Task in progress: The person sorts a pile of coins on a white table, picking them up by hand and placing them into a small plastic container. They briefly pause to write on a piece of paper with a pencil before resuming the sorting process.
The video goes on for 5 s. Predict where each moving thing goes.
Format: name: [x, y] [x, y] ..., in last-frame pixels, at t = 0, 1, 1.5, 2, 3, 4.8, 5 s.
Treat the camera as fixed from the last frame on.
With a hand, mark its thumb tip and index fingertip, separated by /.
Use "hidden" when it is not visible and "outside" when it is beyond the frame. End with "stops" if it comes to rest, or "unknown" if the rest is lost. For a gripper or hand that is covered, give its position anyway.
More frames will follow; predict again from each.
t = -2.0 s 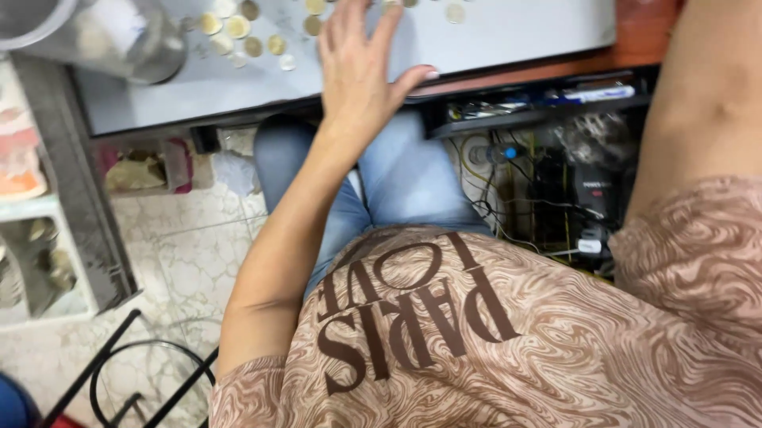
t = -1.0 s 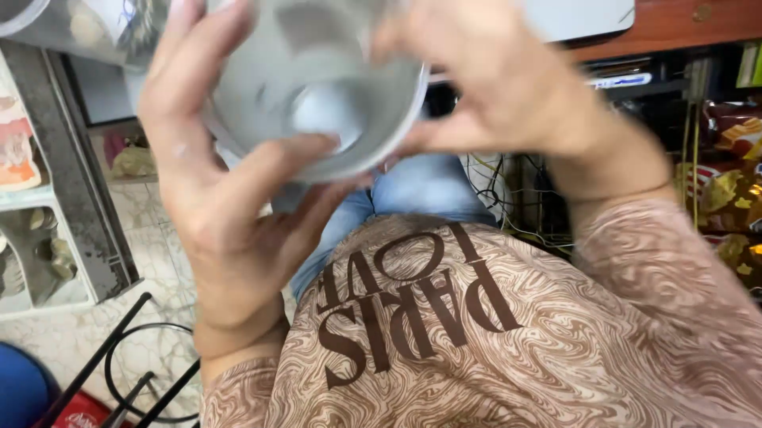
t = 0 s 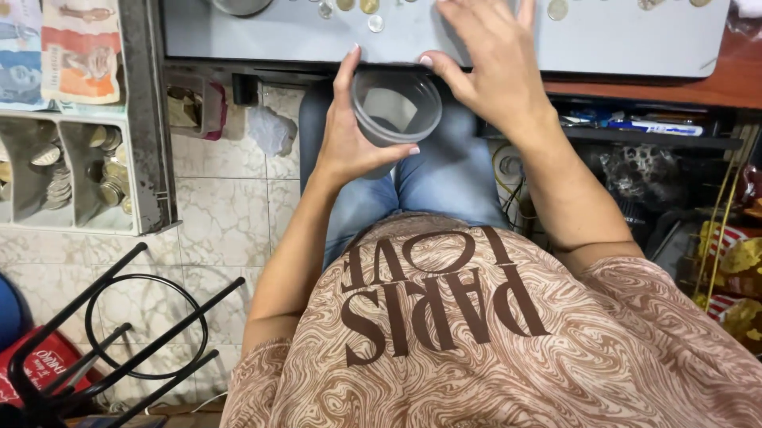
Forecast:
small clear plastic cup: [395, 109] [366, 103] [366, 107] [368, 111] [423, 116] [420, 156] [414, 157]
left hand: [416, 149]/[351, 51] [390, 136]/[325, 52] [392, 141]/[328, 51] [391, 144]/[330, 55] [437, 159]/[394, 54] [423, 210]/[378, 125] [437, 205]/[368, 143]
right hand: [416, 63]/[432, 6] [356, 124]/[358, 55] [346, 81]/outside unknown

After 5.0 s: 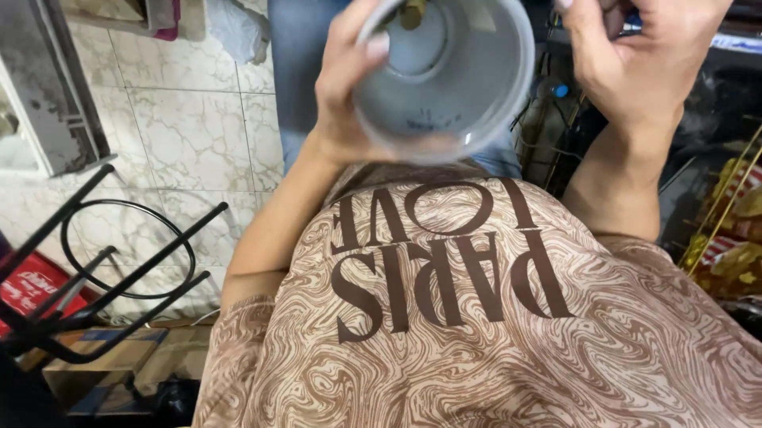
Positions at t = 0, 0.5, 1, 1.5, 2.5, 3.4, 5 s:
small clear plastic cup: [441, 71] [437, 68] [442, 66] [442, 64] [470, 25] [469, 20] [466, 18]
left hand: [461, 139]/[379, 47] [449, 133]/[378, 35] [451, 130]/[385, 34] [454, 132]/[384, 30] [468, 98]/outside [460, 94]/outside [458, 92]/outside
right hand: outside/[607, 35] outside/[590, 34] outside/[570, 31] outside/[529, 10] outside outside outside

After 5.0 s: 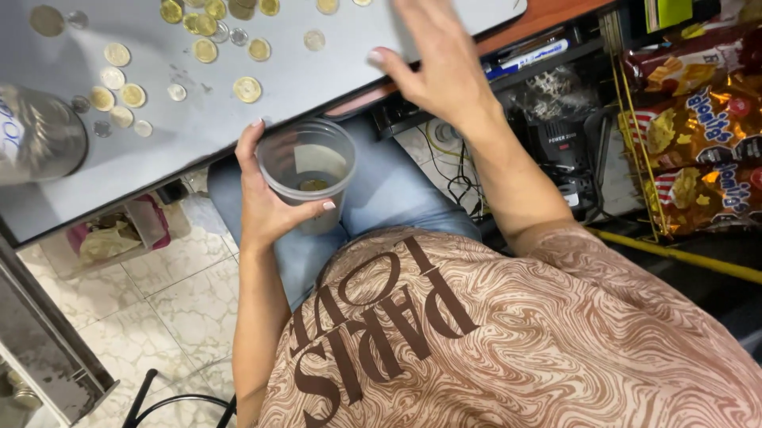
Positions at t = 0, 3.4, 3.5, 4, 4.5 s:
right hand: [372, 48]/outside [375, 134]/[369, 47] unknown

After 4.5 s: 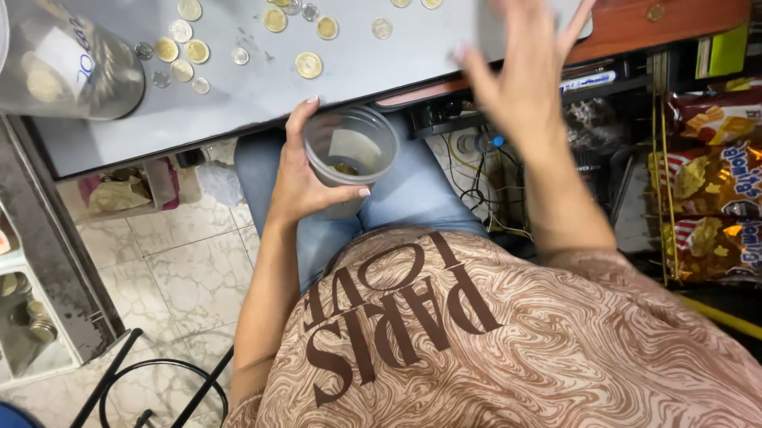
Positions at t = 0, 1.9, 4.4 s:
right hand: [450, 66]/[476, 8] [335, 79]/[347, 20] [310, 79]/[323, 2]

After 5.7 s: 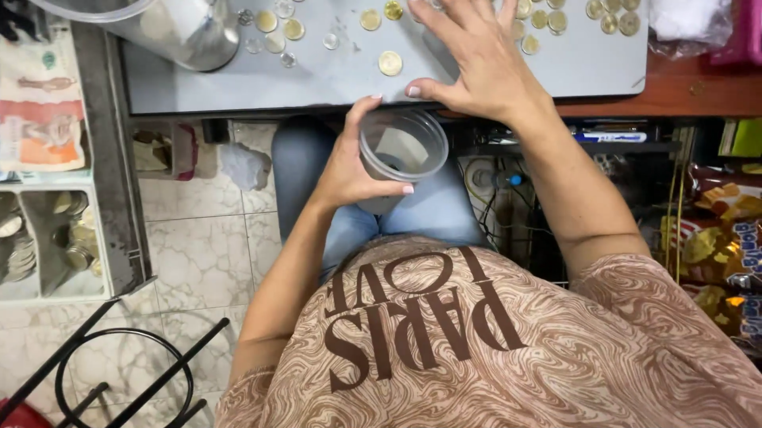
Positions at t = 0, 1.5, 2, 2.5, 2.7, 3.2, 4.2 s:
left hand: [410, 194]/[377, 101] [413, 191]/[382, 100] [414, 189]/[382, 98] [411, 184]/[382, 91] [407, 181]/[381, 88] [405, 181]/[377, 83] [406, 182]/[362, 95]
right hand: [404, 89]/[411, 6] [385, 87]/[392, 9] unknown

